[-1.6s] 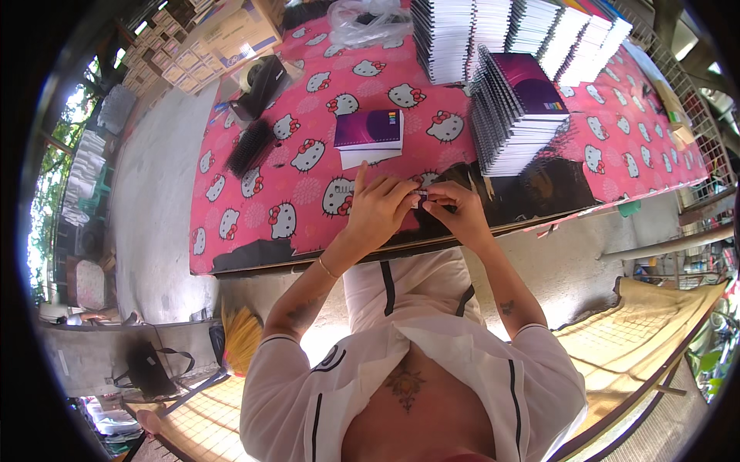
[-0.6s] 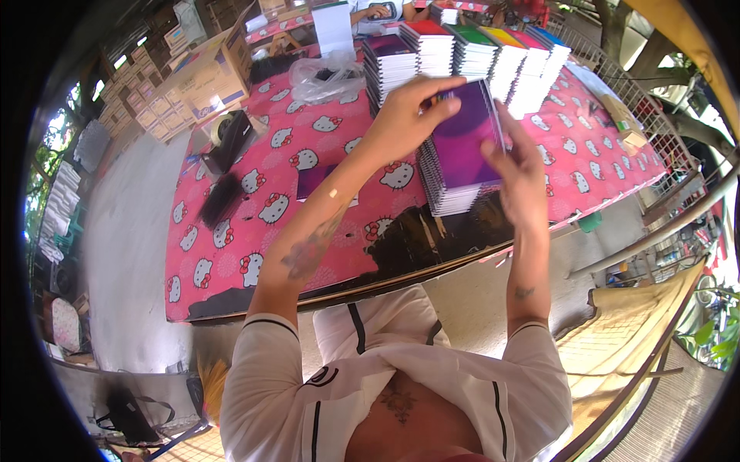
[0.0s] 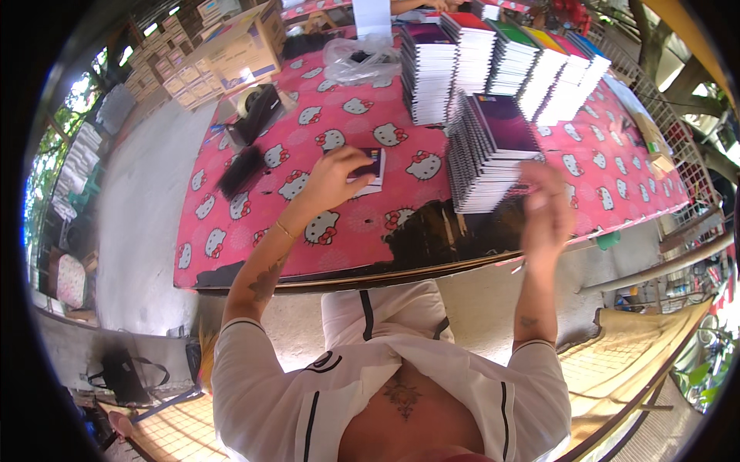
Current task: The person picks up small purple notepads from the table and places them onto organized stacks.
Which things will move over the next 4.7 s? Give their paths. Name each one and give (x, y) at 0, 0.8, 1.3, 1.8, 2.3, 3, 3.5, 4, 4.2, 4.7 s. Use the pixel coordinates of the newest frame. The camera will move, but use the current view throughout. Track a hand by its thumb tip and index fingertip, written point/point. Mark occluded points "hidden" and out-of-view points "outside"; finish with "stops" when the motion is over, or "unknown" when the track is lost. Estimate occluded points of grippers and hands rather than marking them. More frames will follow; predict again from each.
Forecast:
purple spiral notepad: (363, 163) (347, 160) (341, 162) (356, 198) (366, 218) (361, 219) (358, 217) (353, 223) (350, 219) (356, 226)
black spiral binding coil: hidden hidden hidden hidden hidden (317, 211) (333, 215) (343, 208) (346, 202) (363, 212)
left hand: (367, 173)/(371, 160) (358, 168)/(357, 164) (354, 167)/(352, 160) (364, 199)/(369, 182) (309, 195)/(303, 179) (314, 209)/(318, 198) (334, 213)/(332, 217) (350, 211)/(349, 200) (357, 211)/(345, 178) (360, 226)/(352, 196)
right hand: (528, 190)/(526, 161) (382, 189)/(385, 167) (384, 179)/(375, 164) (385, 203)/(392, 167) (394, 218)/(396, 208) (391, 225)/(388, 210) (390, 223)/(383, 211) (390, 225)/(387, 213) (389, 223)/(385, 210) (389, 231)/(385, 216)

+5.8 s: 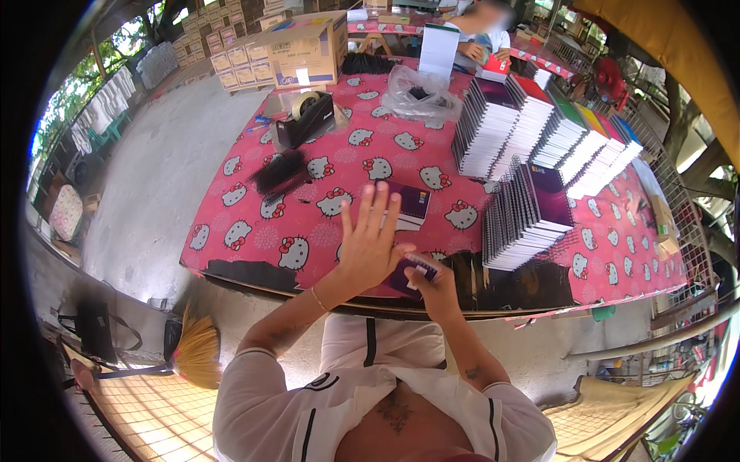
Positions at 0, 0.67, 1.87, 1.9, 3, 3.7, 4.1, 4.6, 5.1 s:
purple spiral notepad: (410, 273) (409, 259) (401, 266) (401, 265) (458, 228) (549, 192) stops
left hand: (411, 247)/(392, 198) (419, 296)/(414, 251) (422, 292)/(413, 247) (422, 290)/(414, 244) (438, 233)/(449, 221) (474, 187)/(486, 178) (395, 222)/(403, 213) (389, 208)/(394, 200) (395, 203)/(397, 197)
right hand: (410, 272)/(409, 255) (417, 269)/(414, 256) (403, 272)/(403, 258) (403, 272)/(402, 257) (468, 266)/(494, 234) (578, 318)/(613, 250) (565, 444)/(588, 406) (445, 242)/(445, 235) (417, 233)/(425, 215)

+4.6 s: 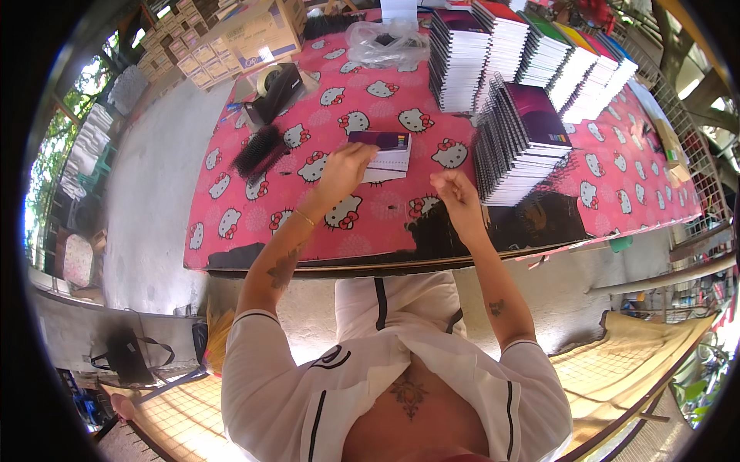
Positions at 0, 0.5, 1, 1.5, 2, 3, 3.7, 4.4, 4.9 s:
purple spiral notepad: (380, 143) (382, 143) (385, 135) (386, 208) (397, 209) (397, 218) (408, 213) (428, 214) (430, 216)
black spiral binding coil: hidden hidden hidden hidden (263, 149) (366, 204) (390, 191) (419, 195) (429, 206)
left hand: (371, 160)/(375, 150) (377, 153)/(378, 147) (373, 127)/(374, 123) (388, 213)/(377, 188) (275, 152)/(275, 148) (365, 215)/(367, 200) (389, 200)/(389, 186) (423, 243)/(407, 189) (439, 229)/(419, 168)
right hand: (435, 185)/(435, 177) (407, 180)/(412, 160) (414, 174)/(427, 152) (396, 214)/(400, 193) (411, 212)/(407, 203) (412, 220)/(404, 205) (424, 217)/(421, 198) (428, 217)/(428, 194) (424, 224)/(420, 210)

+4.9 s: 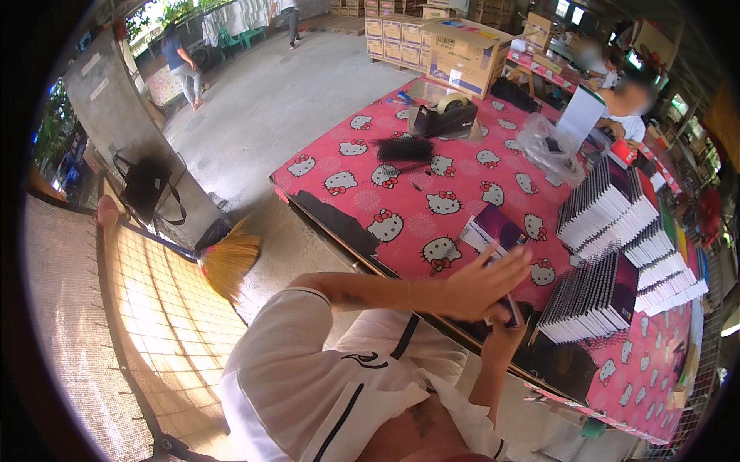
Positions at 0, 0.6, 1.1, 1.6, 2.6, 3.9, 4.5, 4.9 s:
purple spiral notepad: (504, 307) (499, 295) (488, 293) (497, 308) (546, 279) (625, 285) stops
left hand: (503, 321)/(524, 268) (484, 350)/(513, 315) (484, 343)/(508, 311) (499, 313)/(506, 304) (531, 290)/(548, 283) (487, 244)/(496, 239) (501, 235)/(509, 230) (504, 231)/(508, 226)
right hand: (491, 310)/(496, 298) (504, 311)/(509, 296) (495, 310)/(497, 302) (499, 322)/(513, 306) (552, 327)/(571, 318) (564, 293)/(584, 266) (506, 257)/(521, 242) (509, 258)/(524, 246)

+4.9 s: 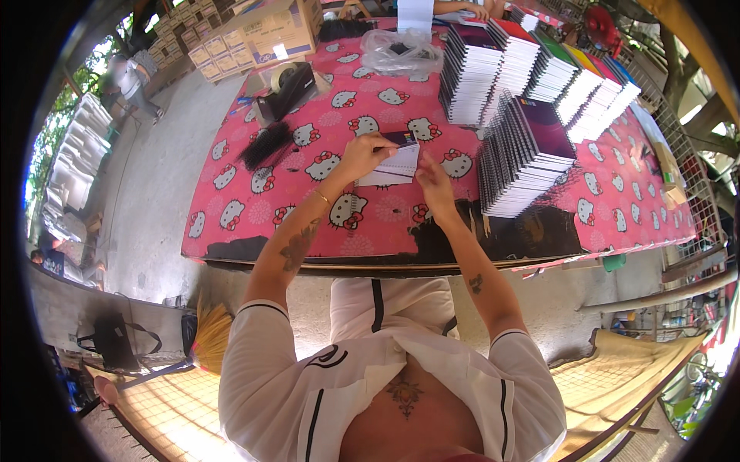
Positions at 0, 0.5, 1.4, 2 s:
left hand: (395, 152)/(396, 145) (394, 152)/(395, 147) (398, 151)/(396, 145) (397, 140)/(407, 129)
right hand: (417, 172)/(425, 152) (415, 172)/(421, 153) (418, 162)/(422, 145) (423, 179)/(446, 143)

